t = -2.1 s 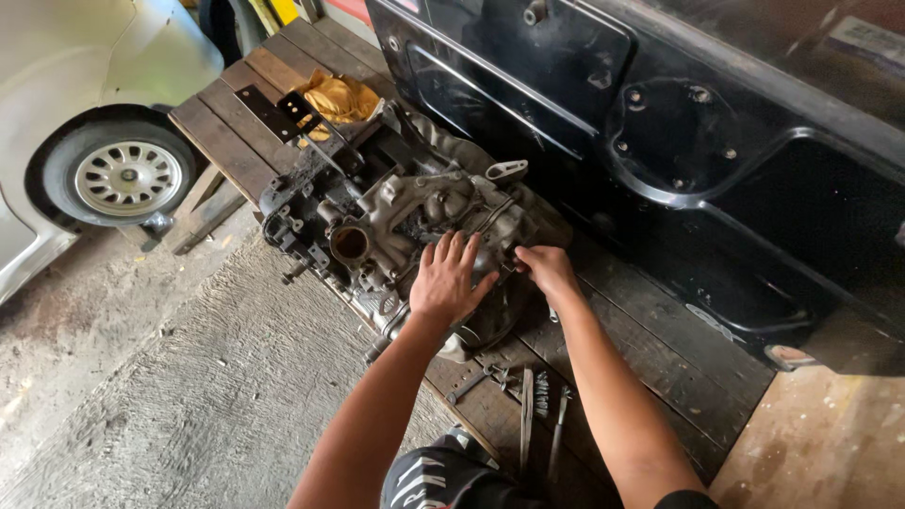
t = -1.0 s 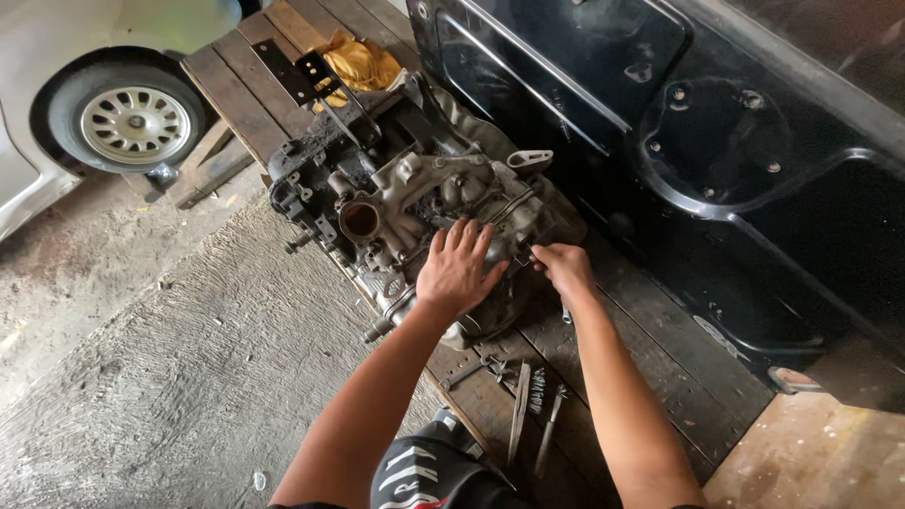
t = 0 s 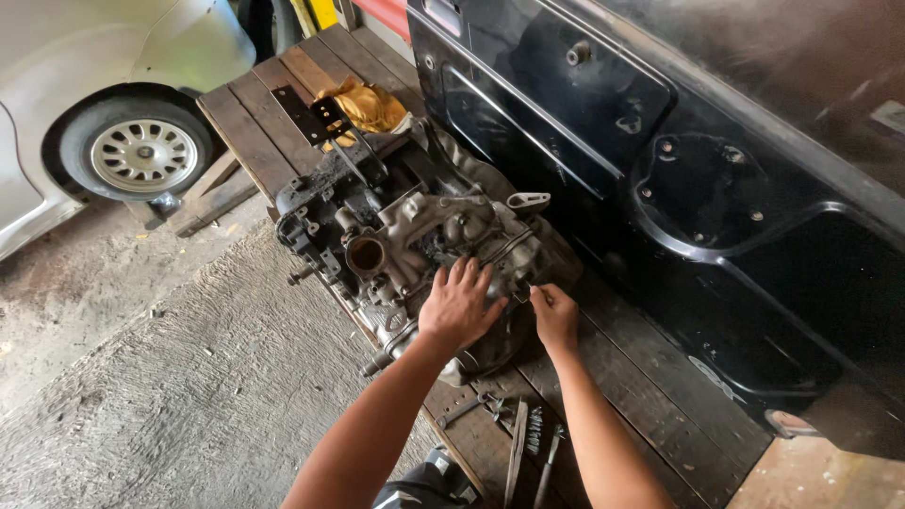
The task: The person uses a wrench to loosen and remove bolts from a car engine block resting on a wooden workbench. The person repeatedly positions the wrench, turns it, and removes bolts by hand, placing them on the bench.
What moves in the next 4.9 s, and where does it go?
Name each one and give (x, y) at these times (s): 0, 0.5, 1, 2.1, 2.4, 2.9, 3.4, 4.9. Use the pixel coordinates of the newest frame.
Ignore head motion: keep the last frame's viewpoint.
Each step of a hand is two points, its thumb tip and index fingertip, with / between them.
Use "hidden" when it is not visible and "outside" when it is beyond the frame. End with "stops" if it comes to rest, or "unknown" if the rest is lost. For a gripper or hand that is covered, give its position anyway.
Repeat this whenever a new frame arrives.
silver combination wrench: hidden hidden hidden hidden (590, 427) (580, 471) outside (533, 400)
long steel bolt: (529, 286) (530, 284) (536, 278) (614, 312) (596, 367) (560, 423) (559, 440) (559, 440)
left hand: (507, 302)/(486, 261) (506, 306)/(490, 259) (508, 311)/(498, 259) (496, 304)/(487, 247) (498, 311)/(485, 251) (497, 308)/(485, 251) (498, 308)/(497, 263) (514, 389)/(521, 367)
right hand: (534, 286)/(533, 296) (533, 281)/(536, 291) (537, 281)/(536, 287) (621, 328)/(607, 344) (596, 385)/(588, 394) (557, 422)/(552, 432) (566, 441)/(566, 437) (557, 426)/(577, 432)

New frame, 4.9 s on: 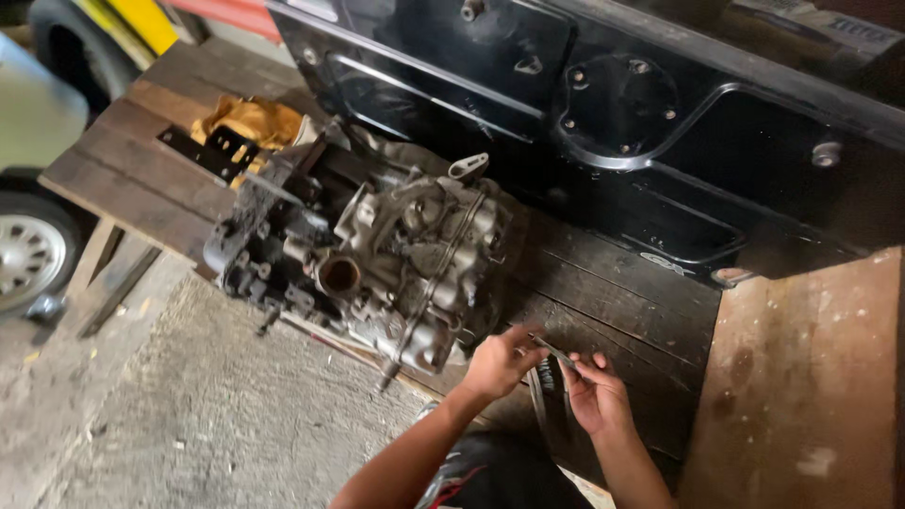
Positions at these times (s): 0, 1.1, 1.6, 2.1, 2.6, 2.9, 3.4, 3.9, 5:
silver combination wrench: (557, 353) (542, 343) (563, 328) (501, 270) (490, 271) (485, 272) (487, 273) (489, 275) (508, 244)
left hand: (546, 353)/(540, 330) (515, 313)/(515, 297) (496, 277)/(463, 226) (493, 282)/(466, 229) (498, 281)/(469, 228) (495, 281)/(468, 235) (495, 280)/(467, 236) (498, 281)/(471, 239) (504, 279)/(478, 238)
right hand: (581, 365)/(599, 363) (554, 358)/(551, 361) (566, 334)/(557, 335) (507, 274)/(502, 284) (494, 271)/(490, 280) (487, 271)/(481, 278) (486, 272)/(488, 281) (488, 272)/(496, 286) (511, 250)/(519, 232)

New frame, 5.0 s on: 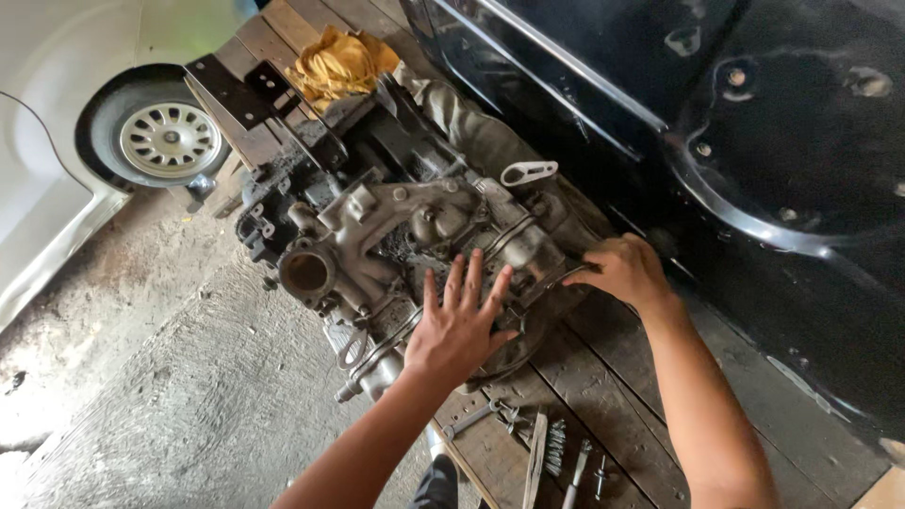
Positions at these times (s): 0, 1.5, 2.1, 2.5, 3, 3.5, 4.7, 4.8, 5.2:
silver combination wrench: (568, 274) (555, 332) (595, 373) (598, 385) (586, 363) (570, 314) (553, 298) (555, 295) (563, 283)
right hand: (568, 283)/(591, 263) (556, 341)/(547, 340) (586, 393)/(593, 357) (626, 406)/(590, 368) (586, 373)/(591, 364) (576, 322)/(578, 312) (553, 297)/(553, 293) (555, 295)/(553, 292) (565, 284)/(566, 279)

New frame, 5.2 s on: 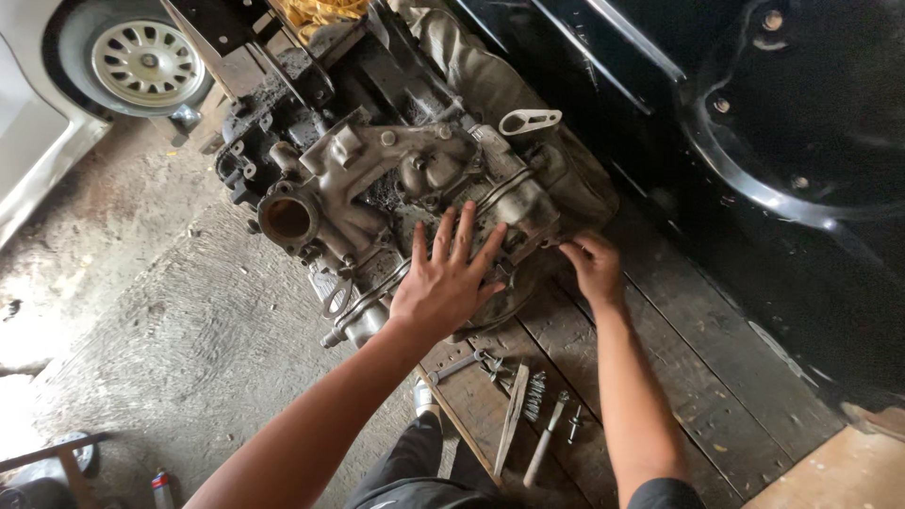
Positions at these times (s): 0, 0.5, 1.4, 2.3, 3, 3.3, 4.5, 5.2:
silver combination wrench: (561, 245) (566, 240) (567, 244) (546, 255) (545, 254) (542, 252) (599, 261) (539, 253)
right hand: (563, 246)/(565, 241) (570, 240)/(580, 235) (576, 242)/(590, 238) (552, 261)/(544, 262) (551, 258)/(543, 263) (547, 254)/(542, 257) (602, 271)/(593, 271) (542, 258)/(532, 268)

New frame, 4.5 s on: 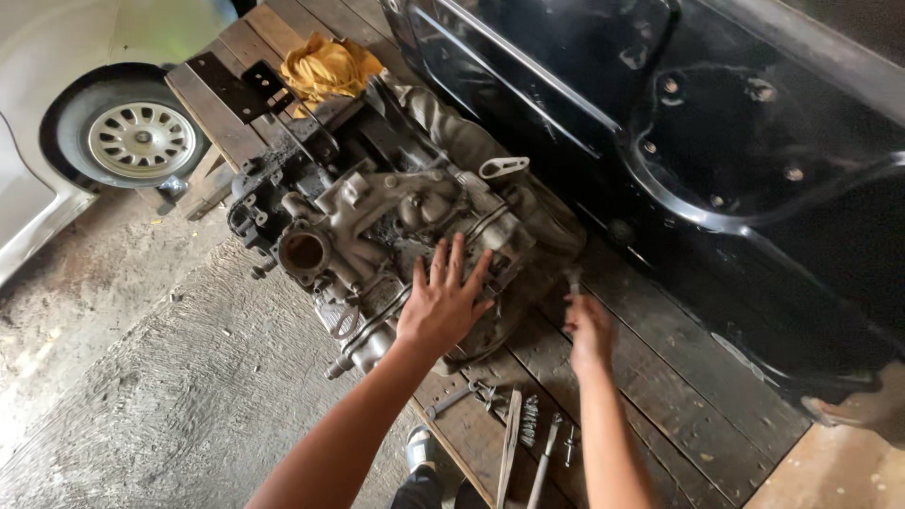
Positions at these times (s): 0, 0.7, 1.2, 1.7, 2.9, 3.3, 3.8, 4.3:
silver combination wrench: (574, 290) (521, 286) (535, 277) (554, 273) (531, 280) (535, 279) (540, 264) (576, 271)
right hand: (578, 298)/(570, 299) (523, 291)/(515, 301) (537, 280)/(533, 282) (566, 277)/(575, 277) (534, 283)/(527, 289) (539, 280)/(534, 277) (548, 264)/(556, 252) (587, 279)/(594, 273)

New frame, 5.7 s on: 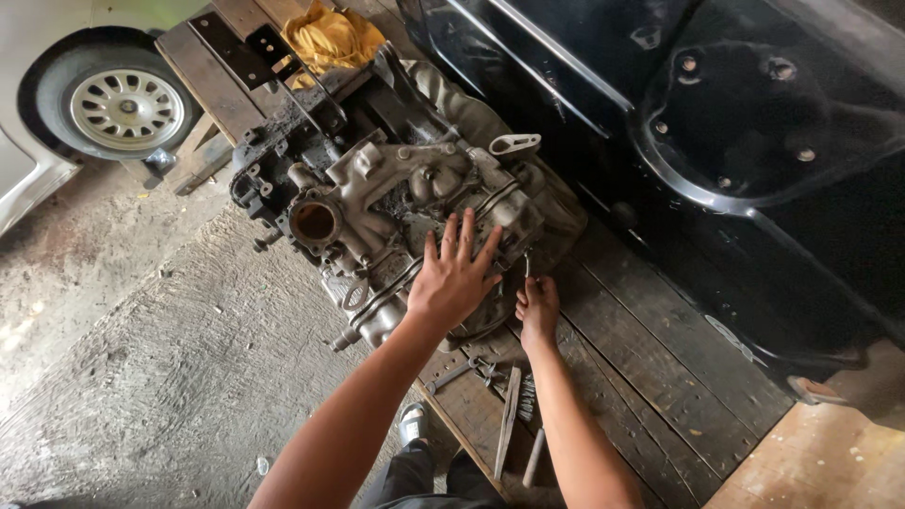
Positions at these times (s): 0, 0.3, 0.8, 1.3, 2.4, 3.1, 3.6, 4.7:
silver combination wrench: (527, 271) (527, 267) (521, 266) (528, 264) (560, 278) (529, 261) stops
right hand: (528, 278)/(531, 282) (526, 276)/(522, 277) (521, 273)/(516, 274) (526, 272)/(524, 274) (563, 288)/(555, 292) (529, 269)/(521, 275) (526, 268)/(517, 276) (531, 262)/(523, 270)

